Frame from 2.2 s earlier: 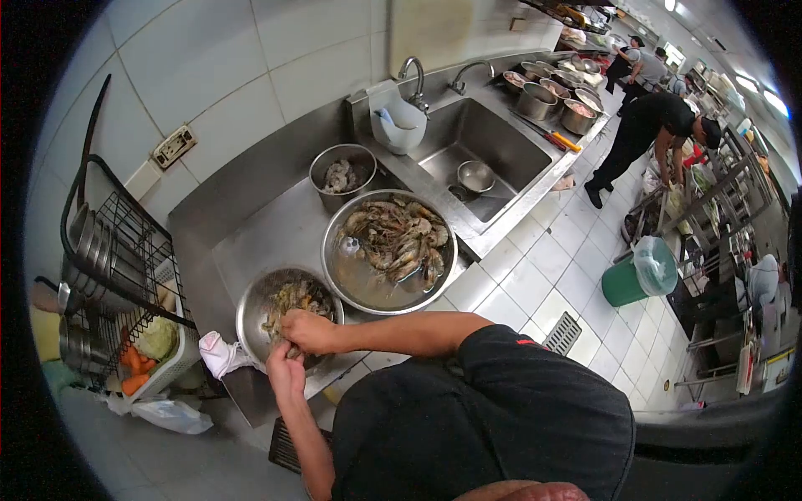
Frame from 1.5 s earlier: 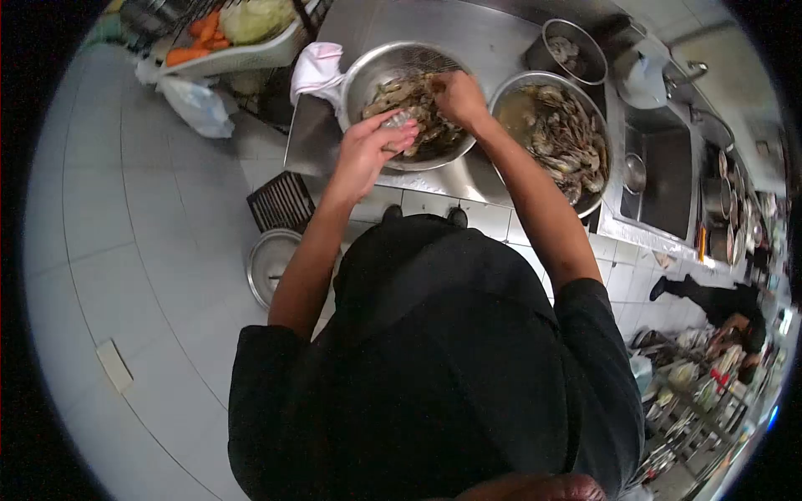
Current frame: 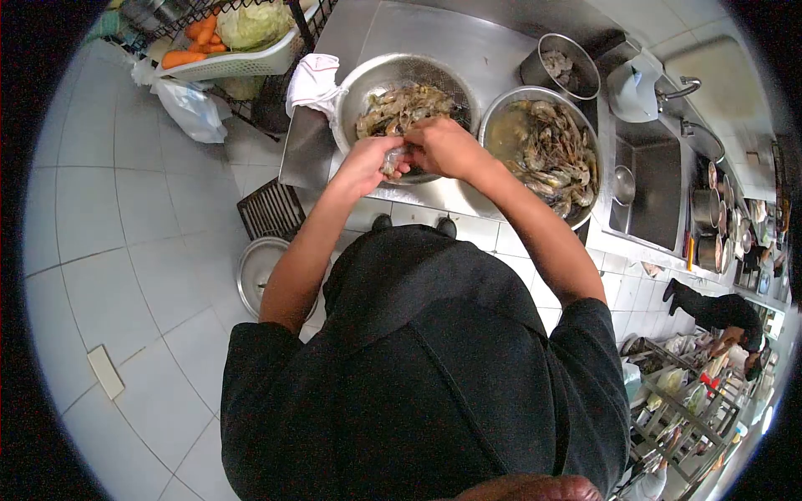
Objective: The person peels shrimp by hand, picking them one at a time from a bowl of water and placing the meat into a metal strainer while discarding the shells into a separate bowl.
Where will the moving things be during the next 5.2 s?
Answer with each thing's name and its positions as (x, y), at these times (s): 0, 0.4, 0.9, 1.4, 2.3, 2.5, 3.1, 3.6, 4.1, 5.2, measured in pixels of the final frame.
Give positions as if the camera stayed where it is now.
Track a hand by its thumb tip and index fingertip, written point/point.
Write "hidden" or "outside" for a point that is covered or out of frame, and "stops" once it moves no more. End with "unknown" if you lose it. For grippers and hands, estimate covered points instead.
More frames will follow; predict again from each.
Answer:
raw grey shrimp: (392, 159) (393, 161) (398, 159) (407, 142) (391, 148) (367, 153) hidden hidden hidden hidden
raw grey shrimp: hidden hidden hidden hidden hidden hidden hidden (521, 132) (502, 108) (385, 151)
left hand: (398, 139)/(406, 146) (401, 140)/(409, 146) (406, 142)/(411, 146) (412, 149)/(414, 137) (389, 151)/(394, 155) (366, 156)/(369, 155) (592, 64)/(583, 56) (518, 119)/(512, 116) (492, 110)/(489, 99) (392, 129)/(394, 118)
right hand: (414, 155)/(415, 145) (419, 154)/(414, 144) (419, 154)/(423, 147) (429, 118)/(425, 109) (418, 136)/(408, 130) (435, 107)/(428, 101) (550, 210)/(548, 195) (528, 146)/(525, 143) (507, 120)/(509, 102) (432, 111)/(434, 100)

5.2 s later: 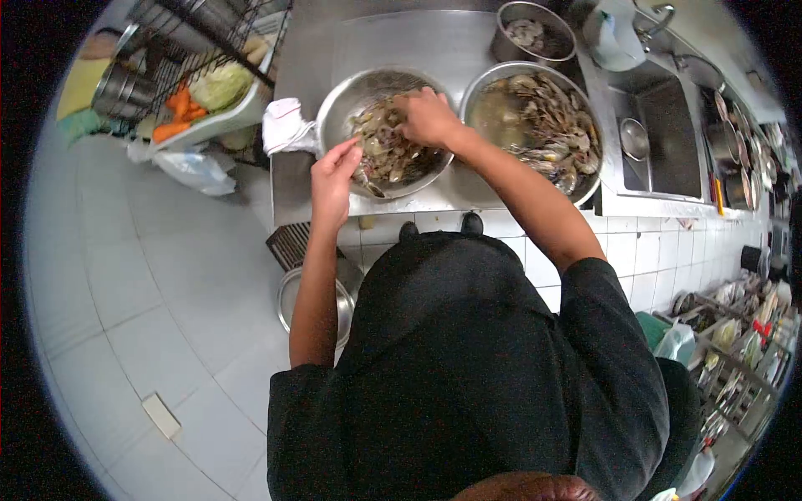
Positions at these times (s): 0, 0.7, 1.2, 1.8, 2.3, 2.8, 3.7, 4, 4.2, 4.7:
raw grey shrimp: hidden (539, 126) (482, 111) (387, 136) (386, 153) (378, 132) (367, 130) (358, 159) (356, 165) (376, 174)
left hand: (362, 150)/(363, 139) (498, 129)/(499, 123) (476, 111)/(482, 108) (377, 132)/(395, 132) (380, 141)/(362, 129) (379, 153)/(370, 126) (381, 136)/(386, 126) (359, 147)/(368, 141) (348, 145)/(360, 141) (373, 162)/(383, 152)
right hand: (403, 119)/(403, 108) (540, 133)/(540, 125) (487, 121)/(487, 110) (389, 145)/(391, 140) (393, 150)/(385, 141) (396, 119)/(390, 114) (374, 113)/(373, 107) (390, 96)/(391, 92) (394, 115)/(387, 87) (383, 173)/(378, 160)

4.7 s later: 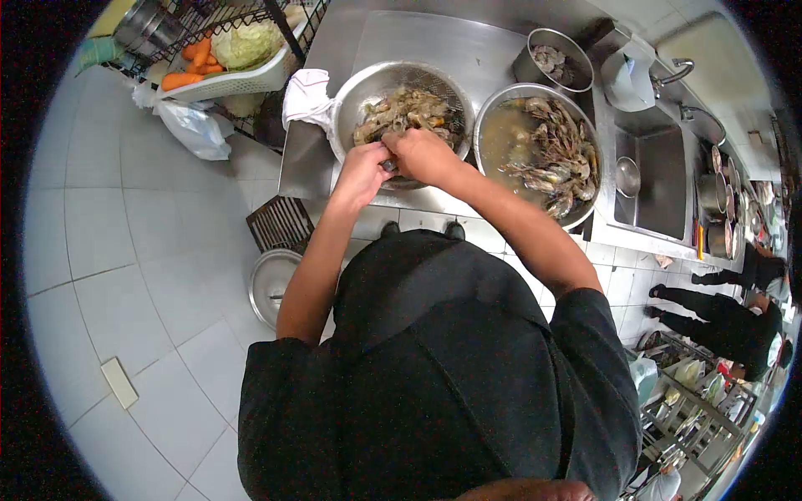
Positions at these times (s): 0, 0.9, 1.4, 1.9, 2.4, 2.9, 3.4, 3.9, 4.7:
raw grey shrimp: (390, 163) (370, 161) (382, 170) (389, 170) (377, 153) (374, 156) (356, 152) (336, 180) (355, 156)
left hand: (389, 150)/(401, 143) (367, 157)/(372, 147) (381, 152)/(395, 153) (391, 151)/(402, 152) (380, 148)/(388, 143) (377, 144)/(385, 149) (359, 149)/(364, 154) (331, 166)/(341, 172) (337, 142)/(357, 138)
right hand: (398, 164)/(396, 150) (413, 112)/(401, 94) (396, 175)/(392, 160) (404, 158)/(402, 146) (425, 99)/(418, 89) (386, 150)/(382, 136) (373, 143)/(371, 133) (401, 121)/(397, 115) (393, 117)/(394, 112)

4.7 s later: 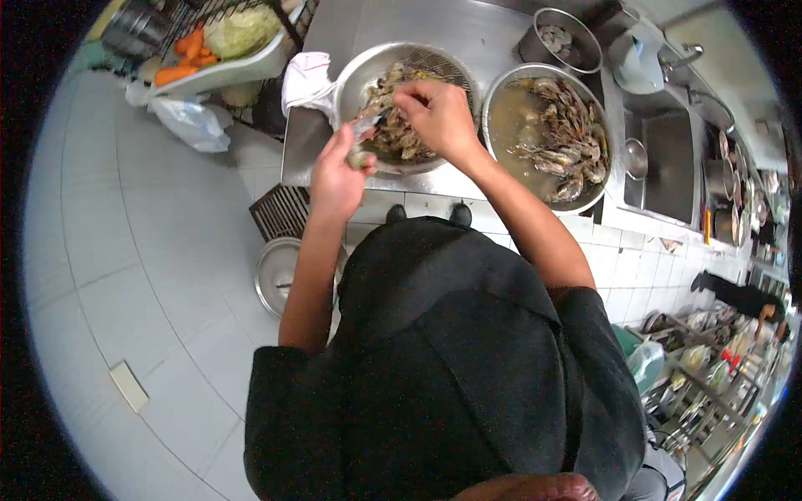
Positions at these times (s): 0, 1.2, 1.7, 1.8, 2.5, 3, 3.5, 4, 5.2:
raw grey shrimp: hidden hidden hidden (557, 150) (506, 117) (404, 111) (369, 130) (417, 126) hidden
left hand: (341, 127)/(363, 122) (554, 113)/(543, 107) (531, 132)/(523, 118) (526, 132)/(516, 119) (498, 113)/(499, 101) (397, 110)/(400, 101) (364, 120)/(369, 119) (416, 115)/(412, 110) (522, 94)/(528, 108)
right hand: (400, 99)/(401, 93) (576, 178)/(578, 170) (566, 169)/(562, 152) (563, 166)/(559, 153) (523, 115)/(549, 101) (408, 118)/(408, 102) (384, 123)/(376, 108) (471, 93)/(470, 79) (525, 120)/(524, 117)

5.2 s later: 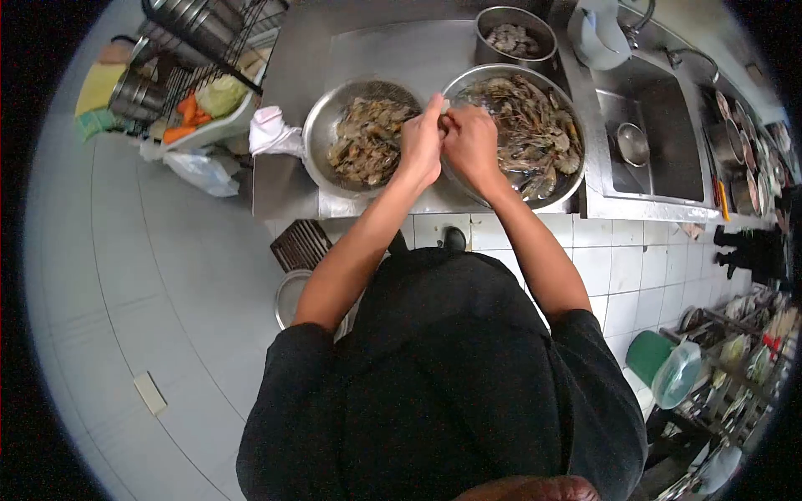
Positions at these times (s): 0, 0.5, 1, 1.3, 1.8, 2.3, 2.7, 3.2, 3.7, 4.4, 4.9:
raw grey shrimp: (445, 123) (385, 140) (377, 148) (378, 147) (385, 149) (365, 153) (360, 146) (353, 152) (390, 110) (384, 114) (382, 120)
left hand: (436, 99)/(449, 110) (377, 128)/(387, 133) (367, 136)/(374, 127) (371, 129)/(377, 123) (380, 144)/(360, 120) (359, 146)/(331, 130) (362, 154)/(334, 123) (343, 137)/(345, 129) (355, 137)/(341, 135) (347, 124)/(349, 123) (334, 99)/(338, 127)
right hand: (451, 123)/(450, 120) (387, 141)/(386, 136) (382, 140)/(378, 130) (387, 134)/(376, 126) (389, 139)/(379, 129) (373, 140)/(358, 136) (367, 126)/(364, 119) (360, 147)/(334, 127) (406, 103)/(386, 93) (399, 117)/(382, 101) (398, 116)/(379, 103)

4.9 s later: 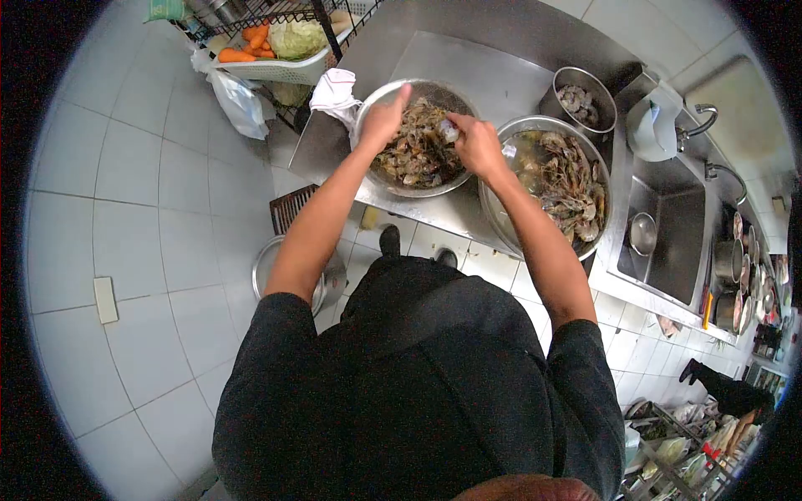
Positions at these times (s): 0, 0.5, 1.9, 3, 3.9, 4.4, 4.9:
raw grey shrimp: (449, 130) (447, 130) (420, 145) (360, 149) (581, 100) hidden hidden
left hand: (411, 91)/(398, 118) (407, 118)/(401, 115) (421, 151)/(419, 129) (362, 141)/(364, 136) (580, 98)/(578, 99) (502, 140)/(500, 134) (545, 137)/(545, 128)
right hand: (465, 133)/(452, 114) (460, 136)/(448, 115) (435, 118)/(435, 113) (418, 122)/(422, 116) (542, 195)/(545, 186) (531, 159)/(534, 149) (541, 144)/(546, 130)

